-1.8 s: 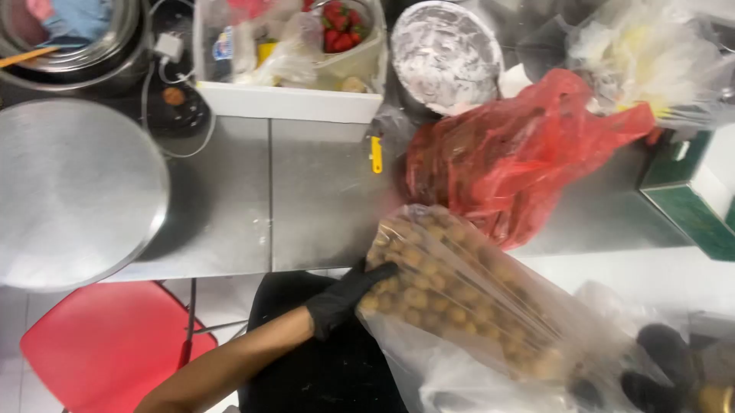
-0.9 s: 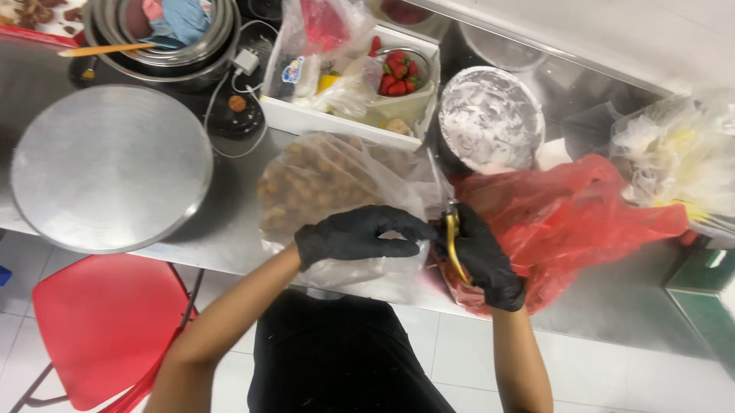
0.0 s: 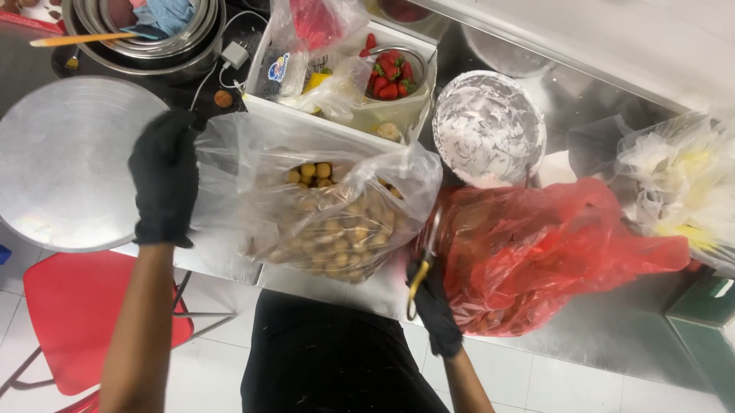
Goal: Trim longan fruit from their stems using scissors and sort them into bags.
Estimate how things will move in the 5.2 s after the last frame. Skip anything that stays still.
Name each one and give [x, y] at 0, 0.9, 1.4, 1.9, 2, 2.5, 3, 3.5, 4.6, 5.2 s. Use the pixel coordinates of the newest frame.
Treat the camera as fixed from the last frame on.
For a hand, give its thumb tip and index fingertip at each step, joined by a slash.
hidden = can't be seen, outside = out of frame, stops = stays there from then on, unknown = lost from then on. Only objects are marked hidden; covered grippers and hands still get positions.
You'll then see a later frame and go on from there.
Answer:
clear plastic bag of longans: [322, 209] [328, 192] [394, 189] stops
red plastic bag of longan branches: [534, 252] [534, 252] [542, 235] [519, 252] [520, 255] [526, 250] [517, 238] [543, 251] [541, 246] [509, 242]
gold-handled scissors: [425, 262] [419, 271] [552, 255] [538, 327] [545, 339] [504, 359] [527, 318] [603, 353] [686, 331] [552, 332]
left hand: [216, 153]/[207, 125] [348, 231]/[358, 216] [523, 250]/[531, 243] [452, 287]/[505, 259] [451, 294]/[507, 261] [534, 267]/[559, 252] [557, 269]/[555, 266] [614, 202]/[623, 200] [541, 252]/[538, 250] [516, 216]/[512, 211]
right hand: [414, 269]/[414, 255] [424, 273]/[417, 258] [555, 271]/[543, 259] [525, 330]/[536, 312] [532, 346]/[542, 325] [508, 388]/[482, 361] [561, 342]/[503, 298] [617, 349]/[589, 321] [636, 319]/[662, 313] [566, 353]/[526, 322]

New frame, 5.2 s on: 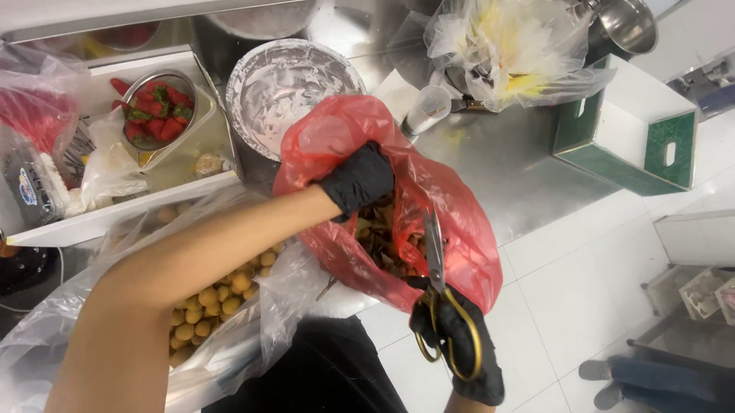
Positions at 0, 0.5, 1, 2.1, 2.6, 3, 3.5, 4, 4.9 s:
red plastic bag of longan branches: [390, 206] [373, 235] [381, 220] [403, 194] [385, 191] [395, 184] [389, 201] stops
gold-handled scissors: [439, 293] [458, 193] [438, 156] [406, 185] [480, 246] [606, 213] [525, 110] [335, 111] [245, 373]
longan branch with long thick stem: hidden hidden hidden hidden [401, 189] [438, 196] [371, 181] [188, 258] [122, 327]
left hand: [377, 183]/[371, 181] [382, 240]/[367, 216] [388, 172]/[386, 120] [375, 146]/[373, 146] [355, 126]/[347, 126] [369, 149]/[369, 143] [347, 209]/[333, 134] [192, 240]/[170, 244] [140, 338]/[137, 320]
right hand: [453, 309]/[419, 294] [451, 181]/[446, 173] [405, 163]/[412, 158] [380, 195]/[386, 181] [473, 245]/[466, 240] [586, 206]/[569, 222] [518, 101]/[465, 100] [269, 108]/[262, 66] [257, 369]/[222, 388]

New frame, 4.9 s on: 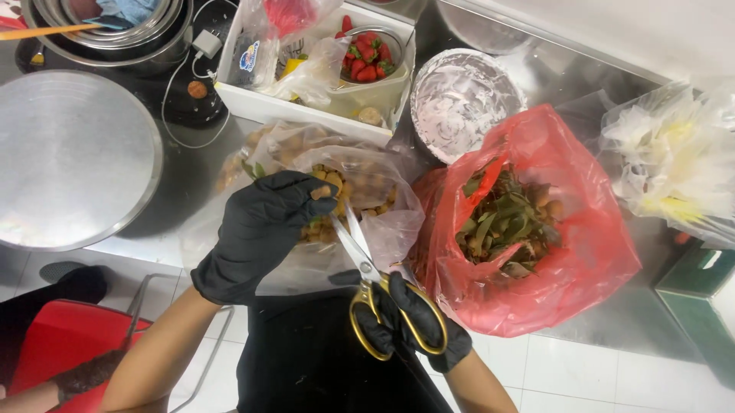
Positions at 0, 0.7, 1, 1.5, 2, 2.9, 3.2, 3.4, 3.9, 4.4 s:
gold-handled scissors: [373, 281] [343, 278] [346, 291] [328, 292] [351, 283] [332, 279] [337, 280] [338, 280] [342, 261] [348, 263]
longan branch with long thick stem: [316, 189] [297, 202] [289, 221] [284, 230] [252, 217] [268, 214] [267, 209] [282, 219] [259, 215] [273, 222]
left hand: [320, 206]/[328, 191] [289, 234]/[309, 222] [282, 256]/[300, 239] [277, 269]/[296, 250] [251, 245]/[251, 236] [271, 222]/[261, 215] [270, 216]/[256, 209] [277, 231]/[274, 221] [257, 218]/[244, 214] [278, 238]/[274, 234]
right hand: [397, 282]/[338, 283] [360, 263]/[332, 277] [360, 278]/[340, 299] [337, 285]/[326, 310] [364, 273]/[326, 285] [334, 276]/[311, 289] [335, 278]/[319, 291] [335, 273]/[321, 294] [352, 247]/[320, 275] [348, 257]/[341, 287]

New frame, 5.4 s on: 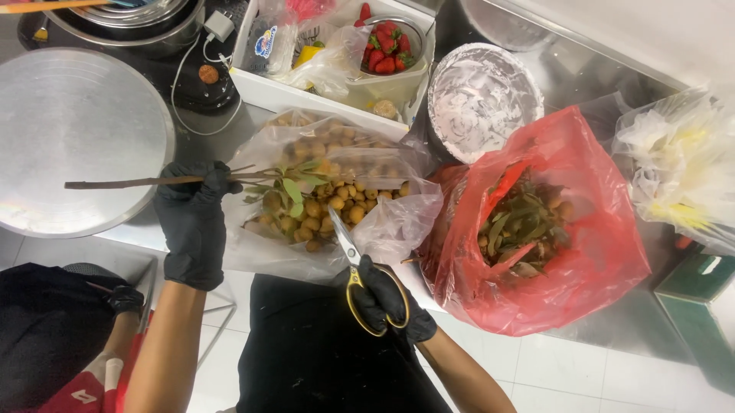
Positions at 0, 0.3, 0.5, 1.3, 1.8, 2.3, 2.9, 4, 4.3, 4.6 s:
gold-handled scissors: [358, 266] [380, 264] [363, 262] [369, 286] [369, 267] [357, 265] [360, 263] [357, 275] stops
longan branch with long thick stem: [247, 178] [257, 194] [267, 212] [272, 225] [286, 225] [291, 224] [297, 224] [296, 234] [301, 238] [304, 241]
left hand: [221, 173]/[213, 170] [241, 193]/[235, 185] [255, 213]/[262, 208] [254, 254]/[276, 250] [267, 258]/[288, 254] [279, 269]/[293, 264] [281, 268]/[296, 262] [277, 293]/[287, 281] [277, 300]/[301, 286] [281, 306]/[304, 292]
right hand: [371, 253]/[345, 287] [403, 260]/[353, 279] [378, 258]/[341, 280] [374, 295]/[359, 283] [382, 275]/[348, 279] [363, 272]/[334, 276] [361, 273]/[339, 269] [372, 267]/[340, 282] [375, 266]/[347, 278] [374, 254]/[338, 280]

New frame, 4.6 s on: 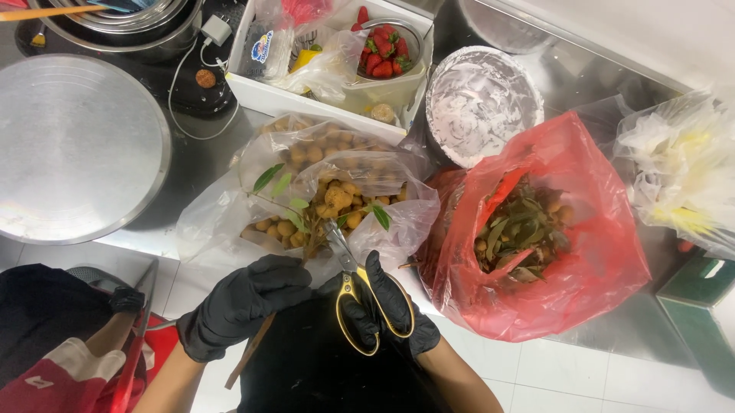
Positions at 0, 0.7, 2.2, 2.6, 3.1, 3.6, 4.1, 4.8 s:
gold-handled scissors: [354, 275] [373, 292] [374, 277] [376, 282] [375, 281] [381, 281] [390, 291] [429, 306]
longan branch with long thick stem: [304, 241] [298, 234] [234, 225] [15, 60] [78, 18] [211, 34] [340, 35] [337, 33]
left hand: [281, 306]/[304, 292] [281, 291]/[300, 276] [222, 252]/[233, 242] outside/[21, 135] outside [183, 52]/[184, 27] [291, 93]/[327, 80] [427, 135]/[475, 128]
right hand: [374, 254]/[339, 280] [387, 294]/[360, 301] [378, 273]/[349, 283] [380, 281]/[350, 290] [384, 281]/[351, 287] [391, 283]/[358, 289] [399, 293]/[368, 294] [429, 318]/[400, 293]

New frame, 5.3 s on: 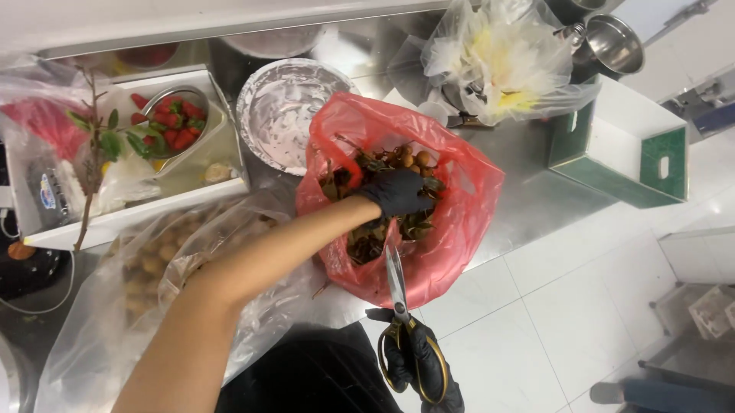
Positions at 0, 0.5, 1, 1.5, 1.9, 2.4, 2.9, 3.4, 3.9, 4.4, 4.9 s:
gold-handled scissors: [403, 319] [429, 309] [430, 286] [425, 278] [433, 282] [425, 294] [335, 333] [280, 348] [266, 341] [274, 341] [271, 345]
small thin-stemmed longan sprig: hidden [408, 193] [407, 154] [393, 181] [394, 186] [394, 169] [246, 237] [221, 295] [221, 299] [222, 298] [212, 304]
left hand: [424, 197]/[425, 188] [414, 169]/[411, 168] [373, 111]/[374, 111] [336, 199]/[358, 168] [394, 200]/[401, 178] [321, 187]/[340, 170] [239, 330]/[239, 304] [246, 367]/[232, 344] [227, 373]/[210, 347] [216, 380]/[206, 351] [215, 374]/[205, 346]
right hand: [420, 327]/[377, 313] [445, 308]/[405, 301] [436, 282]/[402, 276] [430, 271]/[397, 268] [438, 278]/[405, 273] [432, 298]/[400, 284] [340, 352]/[304, 323] [283, 339]/[257, 354] [265, 324]/[244, 357] [275, 318]/[249, 361] [274, 345]/[261, 368]

